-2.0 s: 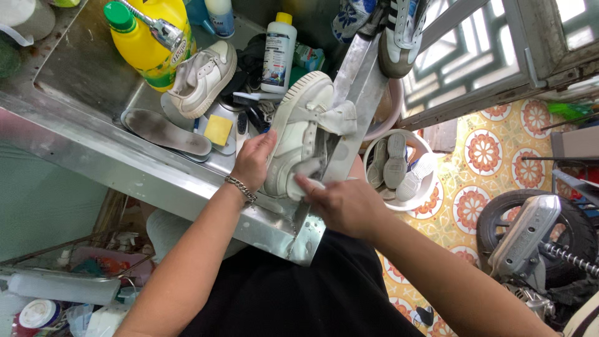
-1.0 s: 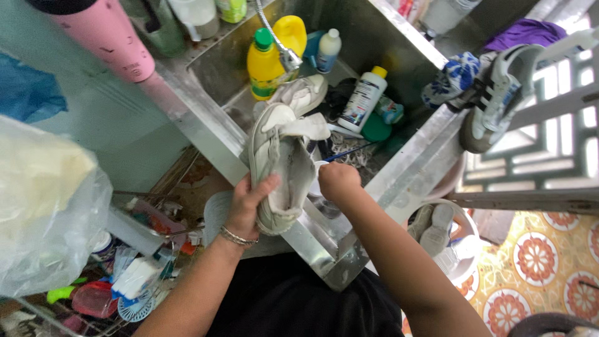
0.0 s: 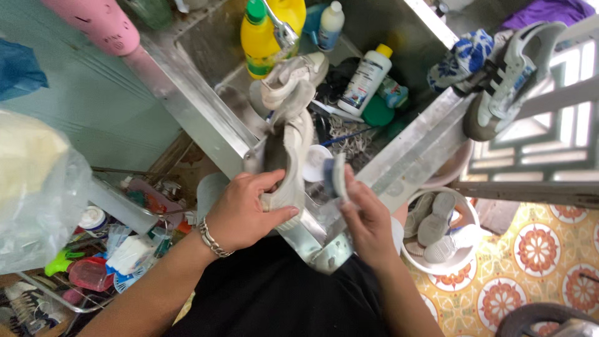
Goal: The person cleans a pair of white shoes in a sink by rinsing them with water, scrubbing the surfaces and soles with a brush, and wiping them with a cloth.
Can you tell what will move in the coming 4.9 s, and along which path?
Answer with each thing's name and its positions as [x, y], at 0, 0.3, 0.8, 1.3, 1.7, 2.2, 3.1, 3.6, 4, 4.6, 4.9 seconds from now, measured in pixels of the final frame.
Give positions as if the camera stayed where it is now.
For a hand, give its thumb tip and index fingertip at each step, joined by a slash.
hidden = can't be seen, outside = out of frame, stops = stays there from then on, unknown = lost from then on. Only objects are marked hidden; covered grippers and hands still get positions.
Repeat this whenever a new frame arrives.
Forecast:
white sneaker without laces: [288, 154] [309, 156] [309, 169] [314, 170] [317, 170] [317, 174] [319, 165] [316, 169] [320, 177] [315, 169] [313, 168]
white scrub brush with blue bristles: [339, 183] [305, 212] [314, 191] [331, 187] [308, 222] [304, 222] [313, 213] [308, 229] [340, 204] [327, 224] [325, 238]
left hand: [294, 213]/[282, 175] [315, 220]/[309, 181] [316, 225]/[308, 186] [315, 233]/[318, 207] [317, 234]/[311, 191] [320, 237]/[315, 211] [313, 235]/[313, 196] [315, 236]/[306, 194] [317, 243]/[314, 210] [323, 244]/[315, 211] [321, 242]/[320, 210]
right hand: [341, 203]/[341, 176] [317, 232]/[309, 204] [332, 207]/[321, 183] [340, 203]/[336, 175] [330, 238]/[316, 215] [325, 238]/[310, 216] [337, 227]/[320, 202] [327, 244]/[315, 222] [349, 220]/[343, 194] [344, 238]/[337, 216] [343, 254]/[332, 235]

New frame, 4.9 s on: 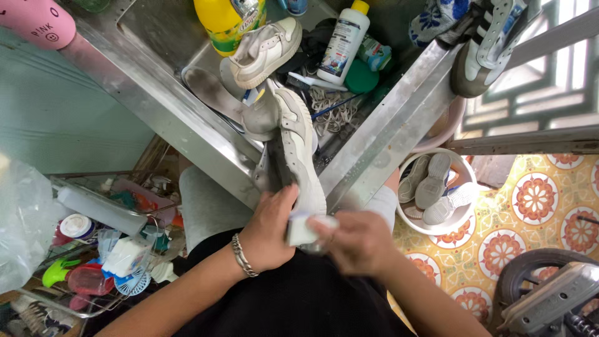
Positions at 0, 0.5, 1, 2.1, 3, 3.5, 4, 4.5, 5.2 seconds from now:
white sneaker without laces: [288, 154] [290, 151] [292, 163] [208, 166] [280, 180] [323, 187] stops
white scrub brush with blue bristles: [307, 227] [322, 207] [323, 158] hidden [353, 182] [334, 207] [331, 203] [328, 199] [339, 198]
left hand: [306, 231]/[301, 198] [311, 229]/[303, 183] [326, 243]/[323, 201] [199, 171]/[189, 131] [295, 198]/[284, 133] [319, 209]/[333, 143] [319, 215]/[333, 138] [314, 209]/[332, 132] [323, 215]/[333, 134]
right hand: [328, 241]/[313, 224] [339, 226]/[328, 206] [323, 182]/[323, 153] [305, 149]/[307, 143] [363, 207]/[357, 178] [334, 231]/[338, 200] [333, 206]/[354, 168] [323, 219]/[329, 197] [324, 226]/[346, 182]

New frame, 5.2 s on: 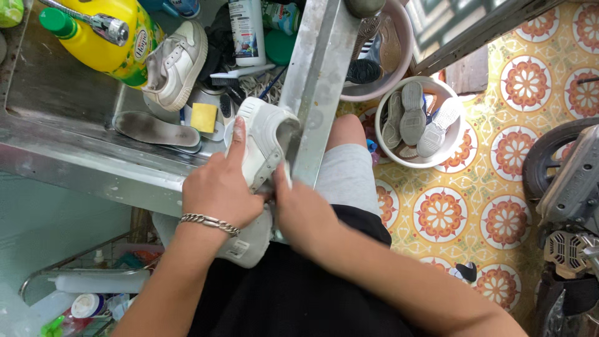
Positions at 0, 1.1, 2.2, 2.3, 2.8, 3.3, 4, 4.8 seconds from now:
white sneaker without laces: [256, 176] [255, 175] [251, 174] [251, 172] [252, 176] [254, 173] [261, 211] [262, 207]
white scrub brush with blue bristles: [285, 174] [283, 178] hidden hidden [280, 172] [283, 177] [288, 185] [272, 183]
left hand: [267, 199]/[235, 117] [267, 202]/[236, 116] [259, 199]/[232, 116] [260, 198]/[234, 117] [262, 196]/[232, 115] [261, 198]/[229, 121] [258, 117]/[254, 135] [251, 124]/[257, 135]
right hand: [283, 207]/[284, 155] [289, 199]/[291, 157] [281, 178]/[279, 143] [282, 171]/[283, 130] [280, 186]/[278, 167] [277, 175]/[280, 171] [288, 203]/[289, 196] [286, 188]/[272, 149]

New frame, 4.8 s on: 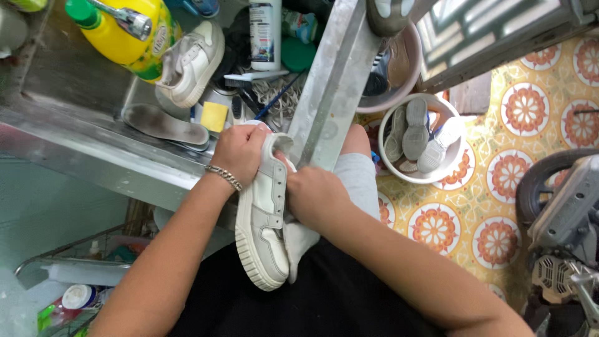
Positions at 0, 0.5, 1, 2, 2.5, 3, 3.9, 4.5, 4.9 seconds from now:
white sneaker without laces: [270, 211] [250, 231] [261, 240] [273, 235] [281, 234] [277, 238] [278, 242] [275, 238] [279, 233]
white scrub brush with blue bristles: [284, 188] [272, 187] [229, 188] [228, 175] [229, 185] [224, 185] [234, 181] [224, 188] [228, 185]
left hand: [265, 128]/[268, 139] [219, 148]/[237, 151] [231, 142]/[257, 152] [255, 154]/[266, 153] [257, 154]/[261, 138] stops
right hand: [295, 193]/[283, 154] [312, 203]/[307, 180] [280, 106]/[267, 139] [231, 87]/[252, 113] [244, 109]/[252, 128] [240, 164]/[243, 167] [251, 150]/[253, 152] [240, 141]/[245, 148] [244, 131]/[255, 145]

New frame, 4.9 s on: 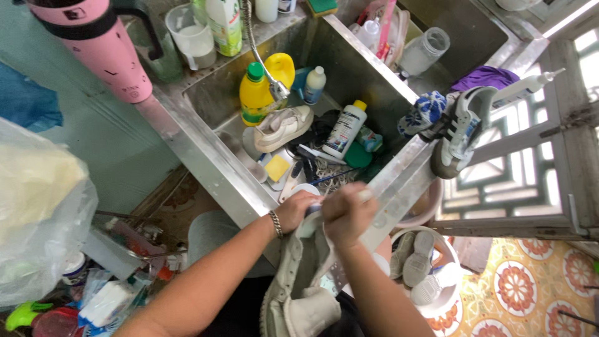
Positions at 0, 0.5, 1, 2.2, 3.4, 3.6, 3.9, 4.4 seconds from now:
white sneaker without laces: [299, 279] [301, 271] [299, 279] [284, 254] [296, 273] [299, 276] stops
white scrub brush with blue bristles: [318, 215] [333, 212] [337, 203] [323, 181] [314, 211] [325, 206] [330, 207] [332, 210]
left hand: [313, 205]/[321, 199] [311, 205]/[322, 199] [310, 207]/[319, 203] [290, 193]/[295, 187] [315, 211]/[318, 199] [315, 210]/[317, 200] [312, 208]/[319, 199] [316, 213]/[321, 201]
right hand: [351, 187]/[352, 198] [369, 177]/[370, 190] [372, 172]/[364, 185] [347, 176]/[348, 177] [320, 220]/[320, 199] [325, 217]/[326, 194] [331, 217]/[331, 195] [336, 216]/[335, 194]

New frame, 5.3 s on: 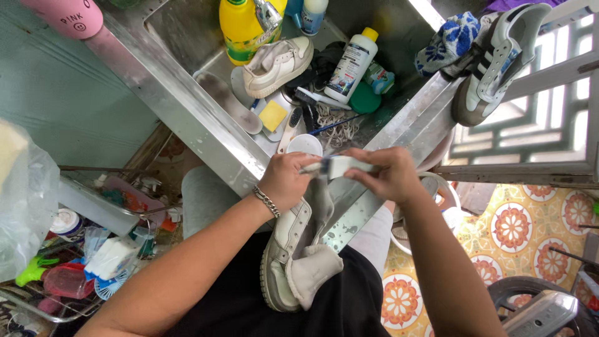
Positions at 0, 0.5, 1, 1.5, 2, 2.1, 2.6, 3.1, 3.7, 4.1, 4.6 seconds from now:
white sneaker without laces: [298, 242] [298, 240] [300, 241] [298, 239] [300, 237] [303, 235] [302, 234] [297, 223] [298, 185] [286, 176] [280, 181]
white scrub brush with blue bristles: [344, 167] [327, 176] [325, 180] [338, 171] [351, 165] [387, 151] [391, 186] [337, 205] [369, 167] [318, 106] [320, 160]
left hand: [312, 173]/[324, 160] [309, 173]/[324, 160] [312, 173]/[323, 160] [313, 172]/[324, 160] [316, 168]/[324, 158] [314, 167]/[326, 154] [319, 163]/[324, 157] [310, 154]/[315, 145] [242, 184]/[243, 170] [274, 194]/[264, 171] [264, 194]/[274, 183]
right hand: [344, 175]/[343, 152] [338, 183]/[338, 161] [338, 188]/[337, 164] [338, 185]/[335, 159] [353, 172]/[357, 143] [380, 162]/[392, 137] [382, 201]/[378, 187] [332, 225]/[328, 214] [352, 176]/[351, 180] [309, 121]/[309, 126] [314, 193]/[315, 163]

